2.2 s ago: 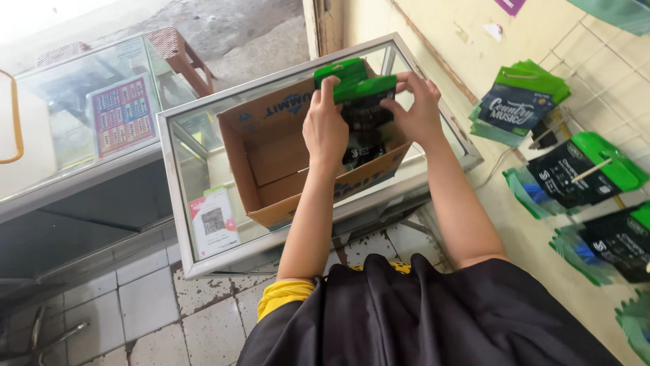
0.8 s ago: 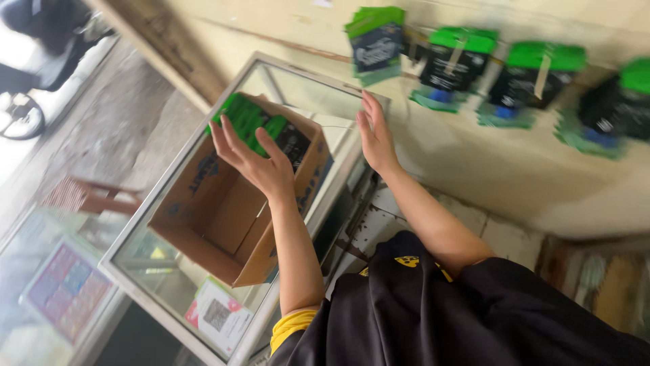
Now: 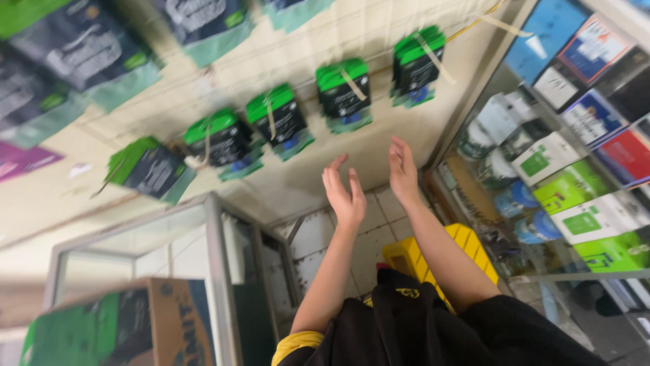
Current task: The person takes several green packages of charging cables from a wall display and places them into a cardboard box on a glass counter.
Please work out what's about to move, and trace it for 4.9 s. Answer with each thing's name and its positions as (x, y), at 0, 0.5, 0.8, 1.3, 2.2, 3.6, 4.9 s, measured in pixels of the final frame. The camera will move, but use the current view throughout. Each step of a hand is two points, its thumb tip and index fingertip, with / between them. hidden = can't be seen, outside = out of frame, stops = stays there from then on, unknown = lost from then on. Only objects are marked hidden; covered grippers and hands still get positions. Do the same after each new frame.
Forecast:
bunch of green-black cable packages: hidden (420, 53) (423, 46) (427, 67) (419, 140) outside outside
left hand: (351, 170)/(344, 157) (420, 78)/(397, 58) (423, 63)/(394, 45) (426, 71)/(395, 58) (407, 143)/(376, 122) outside outside
right hand: (393, 151)/(394, 138) (453, 74)/(456, 58) (439, 51)/(442, 33) (441, 55)/(443, 47) (440, 119)/(443, 114) outside outside

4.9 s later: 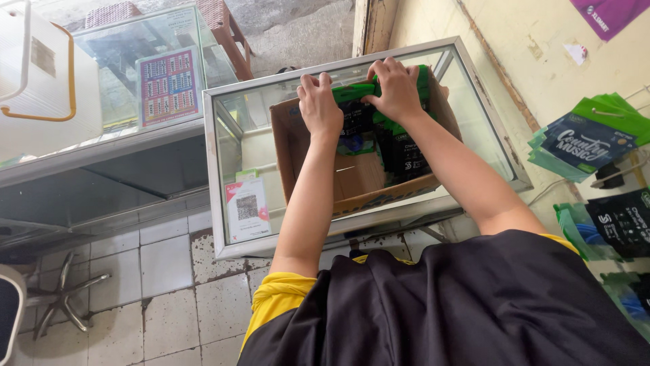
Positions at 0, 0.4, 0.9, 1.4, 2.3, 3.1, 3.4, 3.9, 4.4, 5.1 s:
bunch of green-black cable packages: (354, 117) (360, 110) (370, 114) (370, 114) (370, 114) (370, 114) (370, 114) (370, 114) (370, 114) hidden
bunch of green-black cable packages: hidden hidden hidden hidden outside outside outside outside (525, 213) (343, 146)
left hand: (326, 103)/(328, 84) (337, 101)/(332, 76) (502, 94)/(501, 72) outside outside outside outside (628, 303)/(632, 280) (477, 195)/(464, 172) (320, 126)/(321, 120)
right hand: (362, 102)/(371, 78) (367, 98)/(368, 68) (528, 111)/(554, 92) outside outside outside outside outside (588, 194)/(594, 182) (354, 128)/(358, 118)

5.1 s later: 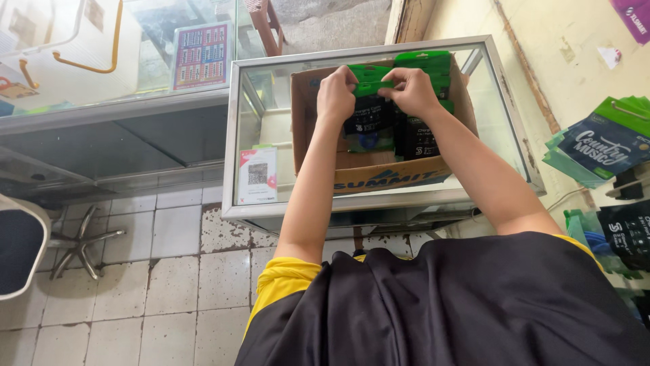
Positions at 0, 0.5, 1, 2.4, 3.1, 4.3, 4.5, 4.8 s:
bunch of green-black cable packages: (369, 110) (376, 112) (389, 114) hidden hidden (398, 90) stops
bunch of green-black cable packages: outside outside outside outside outside outside outside (598, 161)
left hand: (349, 88)/(351, 82) (352, 91)/(359, 81) (378, 88)/(374, 68) outside outside outside outside (649, 114)/(635, 113)
right hand: (380, 94)/(385, 84) (390, 89)/(394, 81) (403, 81)/(419, 62) outside outside outside outside outside

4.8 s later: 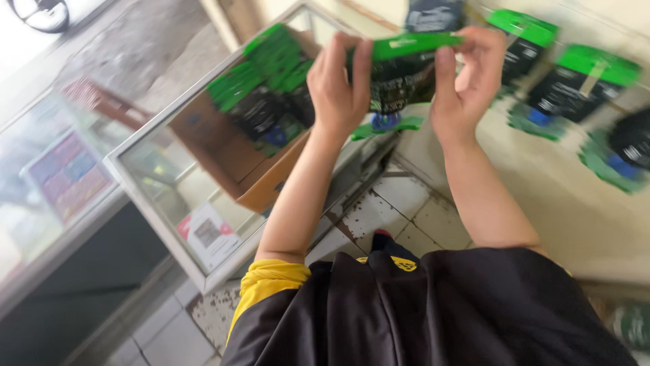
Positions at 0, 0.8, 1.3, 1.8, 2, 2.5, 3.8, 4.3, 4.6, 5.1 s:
bunch of green-black cable packages: (401, 79) (241, 153) (247, 152) (256, 145) (265, 127) stops
bunch of green-black cable packages: hidden hidden hidden hidden hidden outside outside (647, 150) (638, 165) (525, 117)
left hand: (365, 43)/(358, 46) (204, 150)/(199, 154) (209, 151)/(197, 142) (226, 108)/(216, 101) (287, 80)/(282, 71) (500, 136)/(509, 126) (629, 127)/(625, 97) (619, 142)/(627, 108) (606, 159)/(617, 124) (490, 118)/(492, 81)
right hand: (442, 50)/(460, 39) (238, 128)/(237, 121) (246, 126)/(243, 118) (251, 94)/(252, 90) (306, 73)/(305, 65) (545, 144)/(554, 137) outside outside outside (547, 128)/(579, 110)

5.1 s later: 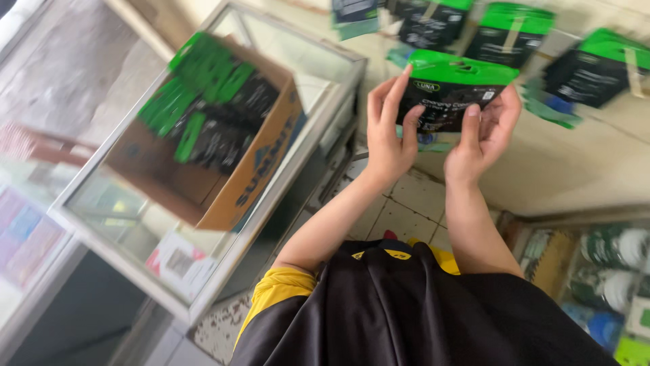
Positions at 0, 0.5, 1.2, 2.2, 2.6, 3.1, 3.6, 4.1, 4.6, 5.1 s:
bunch of green-black cable packages: (450, 99) (147, 108) (179, 173) (209, 151) stops
bunch of green-black cable packages: (594, 73) (594, 73) (594, 73) (594, 73) (594, 73) (594, 73) (585, 71) (579, 84) (565, 114) (543, 131)
left hand: (416, 106)/(406, 70) (138, 138)/(59, 111) (160, 194)/(132, 170) (286, 116)/(266, 96) (441, 107)/(441, 91) (555, 101)/(564, 70) (565, 94)/(553, 48) (555, 95)/(550, 58) (543, 116)/(539, 83) (519, 131)/(517, 97)
right hand: (473, 106)/(499, 81) (180, 94)/(185, 66) (187, 162)/(172, 143) (313, 96)/(314, 87) (493, 110)/(502, 105) (594, 109)/(629, 93) (576, 94)/(616, 77) (595, 97)/(617, 86) (594, 112)/(603, 107) (572, 132)/(585, 125)

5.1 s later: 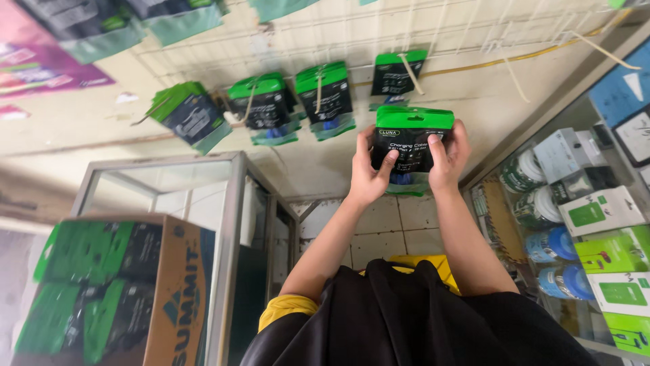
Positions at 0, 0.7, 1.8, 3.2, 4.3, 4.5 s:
bunch of green-black cable packages: (409, 145) (230, 214) (76, 350) (53, 329) hidden hidden
left hand: (395, 150)/(378, 125) (229, 226)/(197, 219) (90, 363)/outside (53, 325)/outside (409, 113)/(399, 88) (410, 96)/(396, 69)
right hand: (432, 135)/(437, 125) (253, 193)/(252, 180) (82, 323)/(39, 323) (107, 248)/(82, 235) (445, 117)/(462, 95) (432, 99)/(452, 75)

